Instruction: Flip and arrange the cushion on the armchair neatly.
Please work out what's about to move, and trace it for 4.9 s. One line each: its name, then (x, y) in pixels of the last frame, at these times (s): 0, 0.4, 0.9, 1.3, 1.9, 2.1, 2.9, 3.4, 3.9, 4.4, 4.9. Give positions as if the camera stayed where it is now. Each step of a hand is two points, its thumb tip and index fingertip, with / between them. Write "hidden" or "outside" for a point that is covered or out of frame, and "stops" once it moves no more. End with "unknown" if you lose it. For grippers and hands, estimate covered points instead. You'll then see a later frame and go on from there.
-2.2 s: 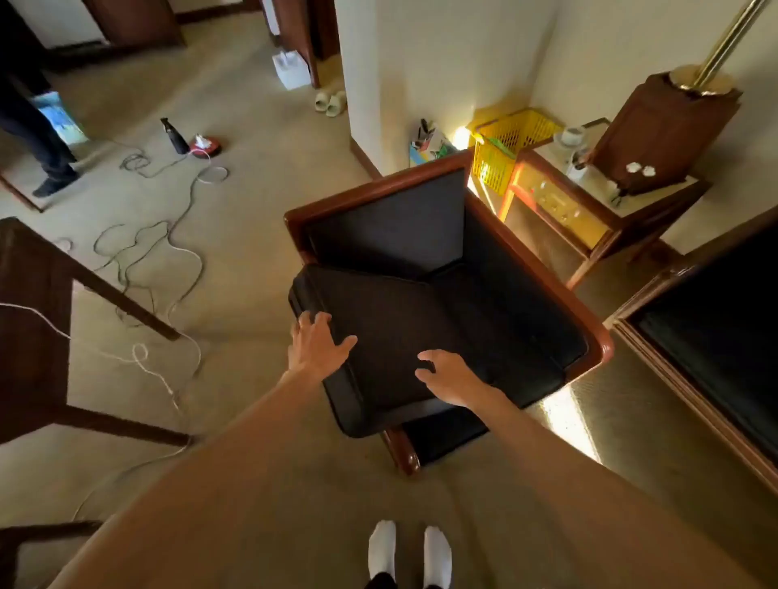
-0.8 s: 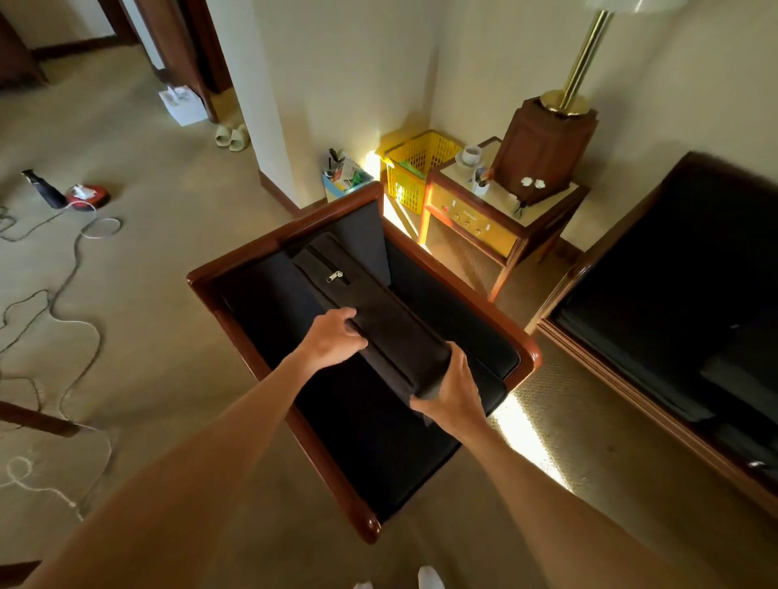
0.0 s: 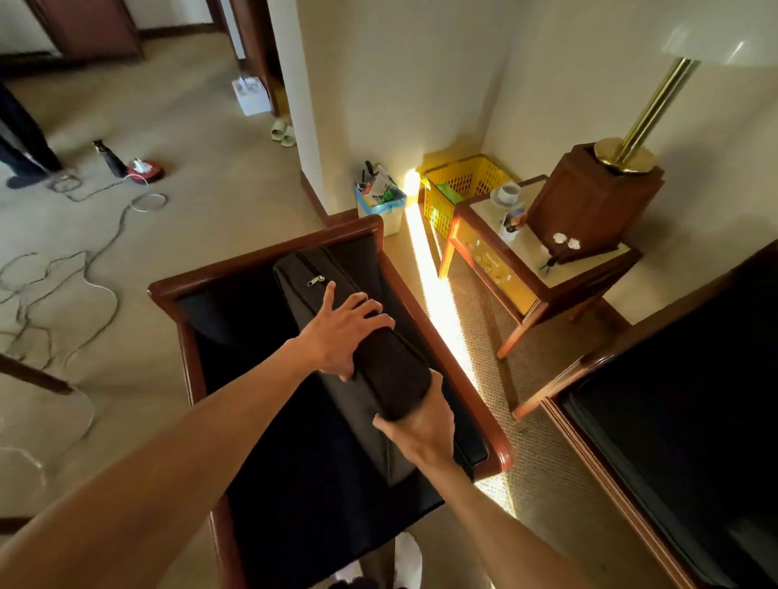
black zippered cushion: (353, 364) (322, 371) (337, 354) (309, 349) (328, 395) (332, 392) (306, 320) (310, 337) (295, 302) (292, 294) (291, 291)
left hand: (350, 375)/(392, 318) (297, 369)/(301, 297) (327, 340)/(327, 264) (249, 356)/(229, 287) (280, 434)/(281, 368) (287, 437)/(285, 364) (263, 364)/(256, 313) (268, 389)/(260, 337) (259, 335)/(245, 284) (253, 329)/(243, 285) (254, 322)/(242, 283)
right hand: (371, 418)/(415, 372) (329, 371)/(344, 313) (380, 399)/(402, 338) (352, 375)/(360, 337) (338, 412)/(330, 367) (369, 415)/(355, 354) (366, 328)/(342, 288) (372, 342)/(346, 308) (349, 305)/(334, 266) (338, 289)/(326, 253) (338, 287)/(330, 251)

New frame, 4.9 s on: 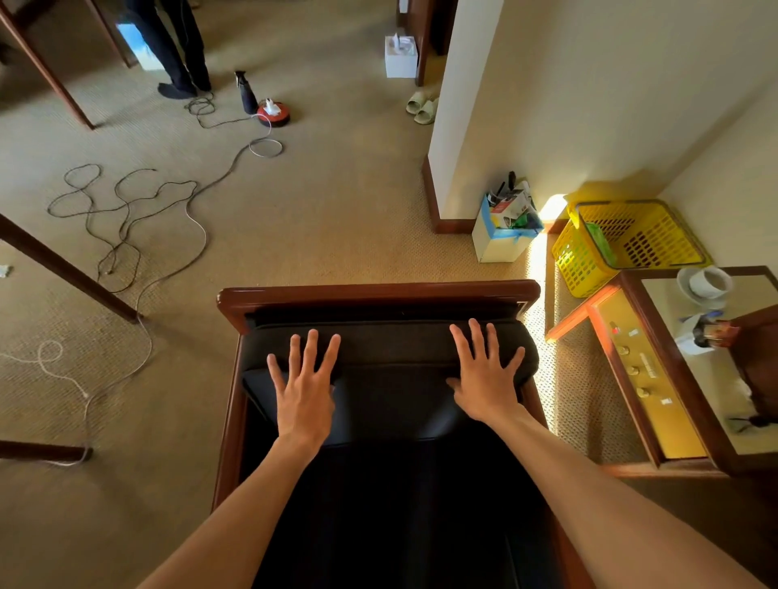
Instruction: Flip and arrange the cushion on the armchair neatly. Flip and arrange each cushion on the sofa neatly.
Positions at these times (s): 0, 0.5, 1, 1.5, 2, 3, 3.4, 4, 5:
black zippered cushion: (389, 376) (388, 371) (390, 376) (386, 391) (390, 460) hidden hidden hidden hidden
left hand: (326, 391)/(329, 336) (369, 387)/(364, 322) (347, 397)/(341, 321) (286, 404)/(268, 332) (404, 283)/(408, 272) unknown
right hand: (450, 378)/(457, 324) (406, 396)/(402, 327) (447, 388)/(445, 318) (488, 390)/(495, 326) (588, 311)/(573, 262) unknown

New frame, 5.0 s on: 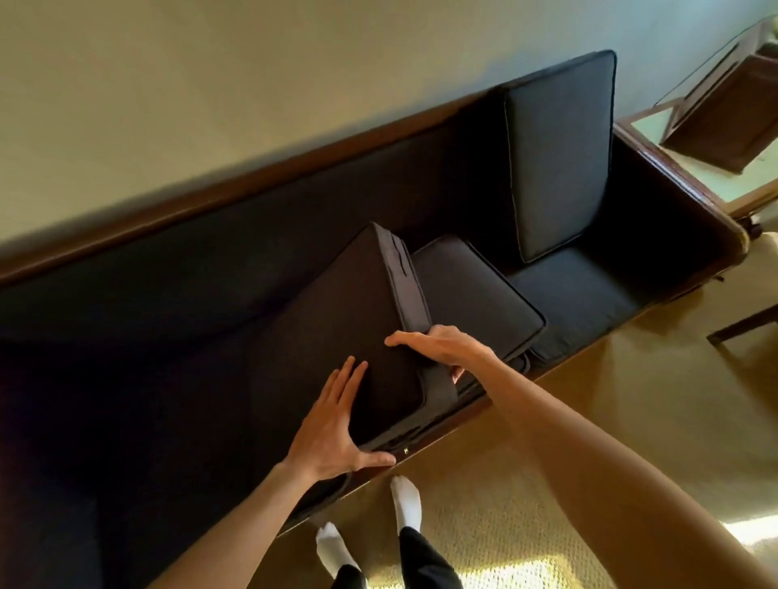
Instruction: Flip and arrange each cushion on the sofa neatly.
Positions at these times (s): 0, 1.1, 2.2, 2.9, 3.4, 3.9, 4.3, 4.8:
dark gray piped cushion: (346, 352) (249, 303) (262, 358) (245, 347) (140, 350) (135, 366) (122, 355) (115, 307)
left hand: (399, 457)/(362, 358) (248, 368)/(175, 329) (265, 348)/(236, 280) (207, 385)/(163, 322) (67, 381)/(52, 311) (70, 402)/(65, 338) (60, 394)/(52, 330) (53, 328)/(24, 273)
right hand: (386, 336)/(420, 347) (259, 297)/(187, 256) (330, 287)/(288, 208) (267, 314)/(215, 255) (166, 331)/(144, 272) (172, 348)/(155, 301) (157, 334)/(135, 284) (142, 280)/(131, 231)

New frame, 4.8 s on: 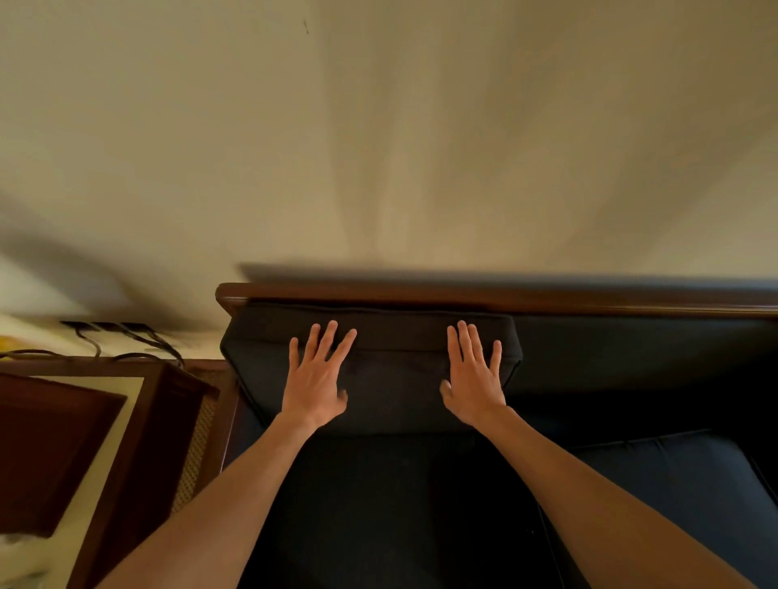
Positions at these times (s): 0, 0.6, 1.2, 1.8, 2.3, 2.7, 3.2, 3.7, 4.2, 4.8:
dark gray piped cushion: (372, 364) (375, 368) (369, 384) (373, 369) (375, 366) (373, 359) (336, 346) stops
dark gray piped cushion: (675, 510) (675, 510) (675, 510) (675, 510) (675, 510) (675, 510) (675, 510) (675, 510) (663, 553) (712, 537)
left hand: (346, 391)/(350, 329) (329, 381)/(323, 309) (286, 416)/(280, 359) (359, 403)/(363, 330) (277, 394)/(266, 320) (294, 397)/(273, 329) (566, 486)/(562, 440) outside outside outside/(764, 545)
right hand: (441, 379)/(454, 325) (436, 376)/(439, 311) (462, 410)/(458, 345) (404, 393)/(389, 331) (452, 377)/(458, 319) (488, 391)/(489, 330) (644, 504)/(622, 463) outside outside outside

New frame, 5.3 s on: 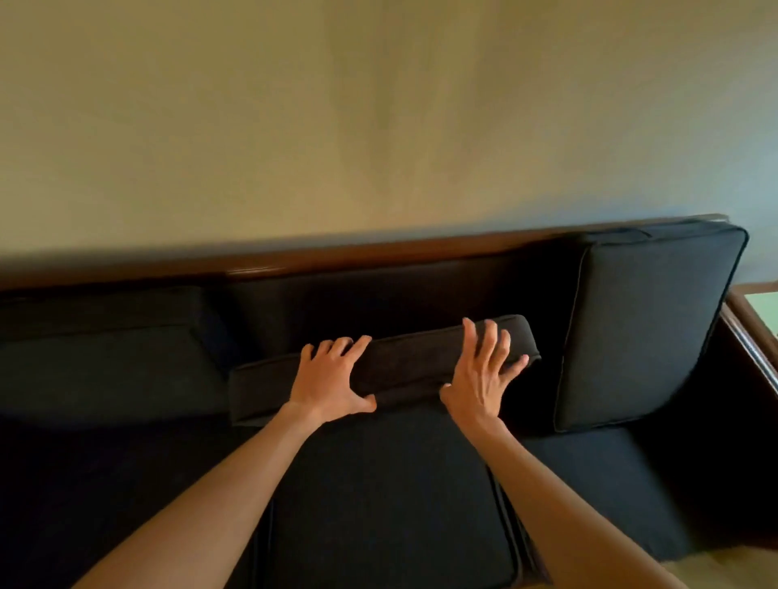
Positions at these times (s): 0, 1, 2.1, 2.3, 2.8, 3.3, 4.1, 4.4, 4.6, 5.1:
dark gray piped cushion: (387, 370) (358, 339) (356, 326) (356, 327) (352, 334) stops
dark gray piped cushion: (644, 328) (644, 328) (644, 328) (644, 328) (644, 328) (644, 328) (609, 334) (644, 349) (668, 367) (661, 374)
left hand: (378, 395)/(365, 332) (305, 345)/(313, 289) (281, 342)/(282, 275) (273, 339)/(279, 275) (377, 279)/(373, 265) (636, 256)/(630, 246) (671, 301)/(645, 236) (731, 347)/(708, 275) (770, 371)/(750, 319) (768, 401)/(736, 323)
right hand: (446, 396)/(470, 328) (407, 340)/(397, 282) (406, 317)/(401, 263) (406, 319)/(401, 263) (468, 286)/(461, 262) (703, 273)/(682, 251) (709, 281)/(709, 225) (761, 333)/(768, 266) outside outside

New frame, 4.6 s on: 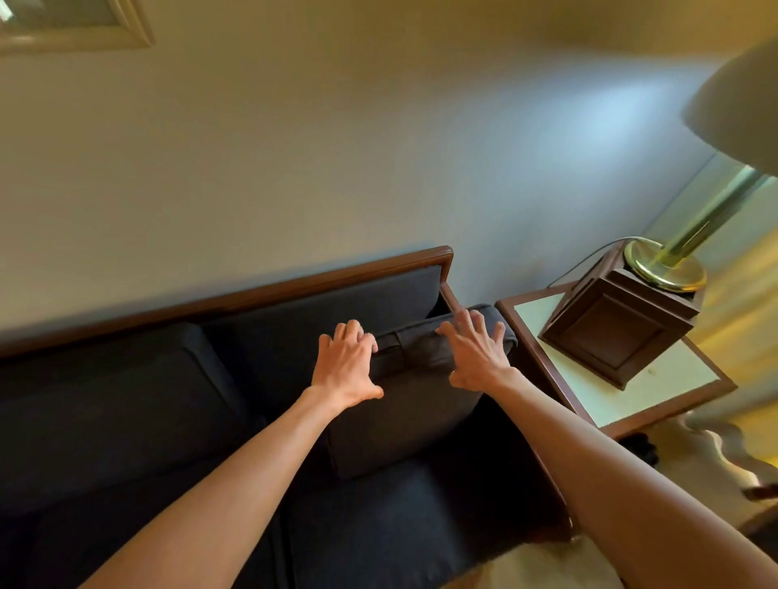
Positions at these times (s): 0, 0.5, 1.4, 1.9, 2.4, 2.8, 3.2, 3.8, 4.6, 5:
dark gray piped cushion: (411, 391) (408, 399) (321, 413) (354, 436) (336, 452) (360, 391) (361, 368) (350, 348) stops
left hand: (383, 393)/(373, 348) (379, 421)/(365, 353) (283, 448)/(259, 366) (250, 488)/(226, 419) (266, 493)/(252, 420) (297, 419)/(289, 366) (310, 394)/(300, 347) (300, 351)/(292, 313) (338, 345)/(333, 303) (301, 370)/(283, 320)
right hand: (452, 376)/(440, 326) (484, 392)/(457, 323) (362, 416)/(348, 351) (349, 461)/(339, 389) (394, 449)/(361, 393) (411, 386)/(384, 337) (415, 365)/(392, 318) (402, 327)/(389, 289) (381, 345)/(362, 300) (417, 338)/(404, 291)

